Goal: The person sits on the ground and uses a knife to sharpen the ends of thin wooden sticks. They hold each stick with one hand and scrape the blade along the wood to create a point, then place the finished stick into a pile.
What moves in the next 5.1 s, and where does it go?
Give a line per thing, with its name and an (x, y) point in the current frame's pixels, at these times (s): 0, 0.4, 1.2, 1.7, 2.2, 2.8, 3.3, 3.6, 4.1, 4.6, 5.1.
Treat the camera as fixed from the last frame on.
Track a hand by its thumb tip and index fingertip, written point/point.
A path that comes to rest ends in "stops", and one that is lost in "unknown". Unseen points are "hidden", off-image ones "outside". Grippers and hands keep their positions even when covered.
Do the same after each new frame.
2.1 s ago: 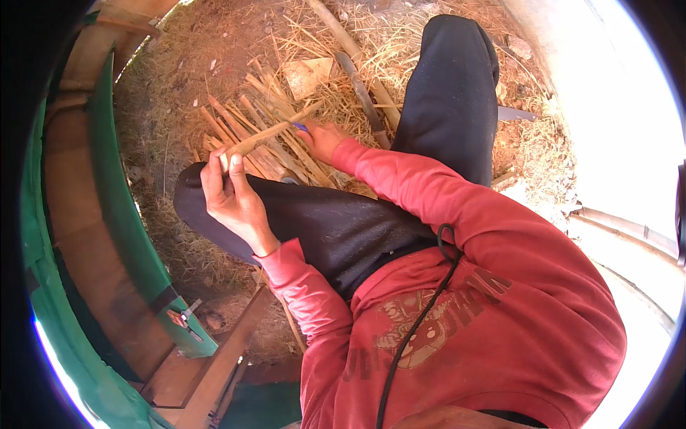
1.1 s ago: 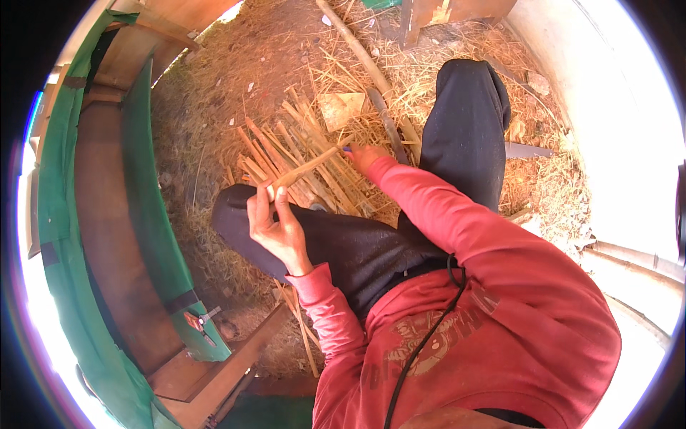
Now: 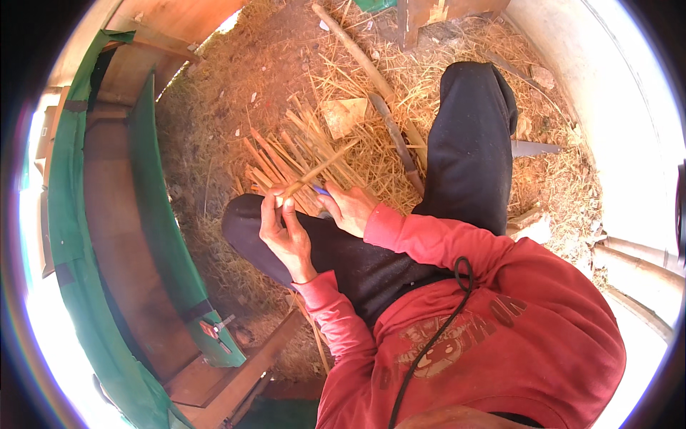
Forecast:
thin wooden stick: (317, 171) (315, 168) (315, 170) (329, 148) (316, 165) stops
small blue-handled knife: (319, 190) (334, 169) (342, 165) (409, 132) (356, 166) (337, 168) (334, 166) (356, 161) (344, 166) (316, 187) (329, 174)
left hand: (286, 196)/(281, 189) (283, 191)/(277, 183) (283, 194)/(276, 187) (290, 171)/(284, 165) (279, 183)/(274, 184) (274, 190)/(272, 190) (273, 190)/(269, 191) (277, 190)/(268, 188) (279, 186)/(270, 185) (280, 191)/(273, 188) (282, 193)/(275, 187)
right hand: (324, 199)/(332, 192) (335, 175)/(341, 169) (338, 173)/(347, 170) (399, 139)/(402, 138) (353, 169)/(360, 169) (332, 178)/(338, 174) (338, 169)/(344, 169) (351, 163)/(359, 162) (344, 173)/(348, 166) (323, 195)/(326, 185) (332, 185)/(336, 178)

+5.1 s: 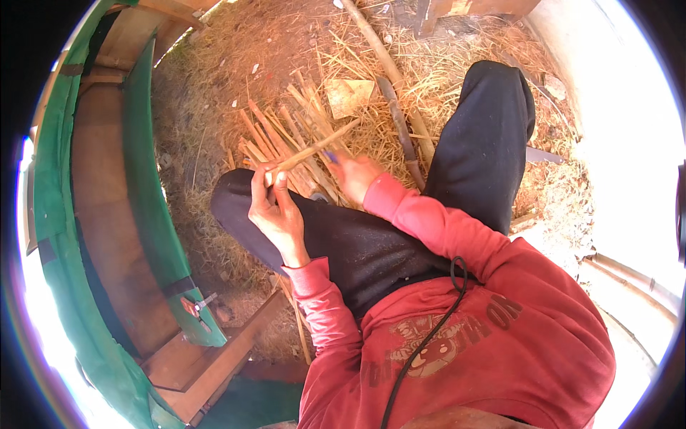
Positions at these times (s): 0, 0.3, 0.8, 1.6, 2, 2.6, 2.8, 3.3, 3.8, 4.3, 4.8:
small blue-handled knife: (329, 154) (329, 153) (334, 150) (340, 147) (324, 150) (349, 145) (344, 131) (333, 150) (328, 151) (353, 141) (339, 152)
right hand: (331, 167)/(335, 159) (329, 165)/(334, 157) (334, 158)/(340, 148) (337, 155)/(344, 145) (325, 161)/(332, 152) (352, 141)/(344, 160) (343, 129)/(342, 131) (333, 155)/(336, 149) (327, 160)/(334, 152) (349, 142)/(357, 143) (336, 156)/(343, 154)

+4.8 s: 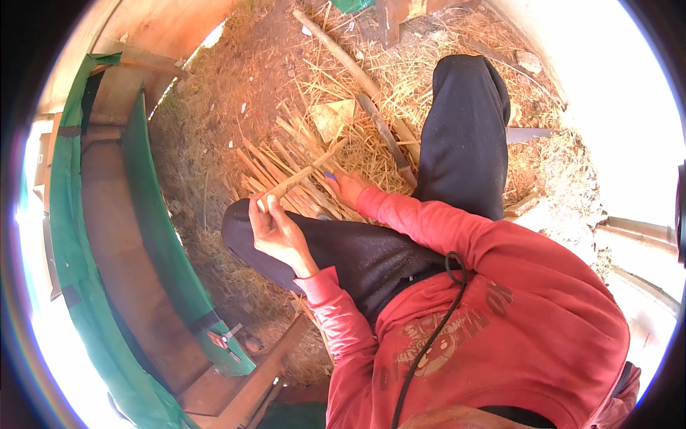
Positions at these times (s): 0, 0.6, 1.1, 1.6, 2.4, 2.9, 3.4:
small blue-handled knife: (329, 176) (330, 167) (341, 162) (317, 178) (335, 166) (340, 163) (326, 172)
right hand: (326, 180)/(333, 177) (328, 171)/(337, 168) (336, 162)/(345, 163) (316, 186)/(324, 181) (328, 172)/(333, 169) (338, 167)/(348, 165) (324, 173)/(329, 177)

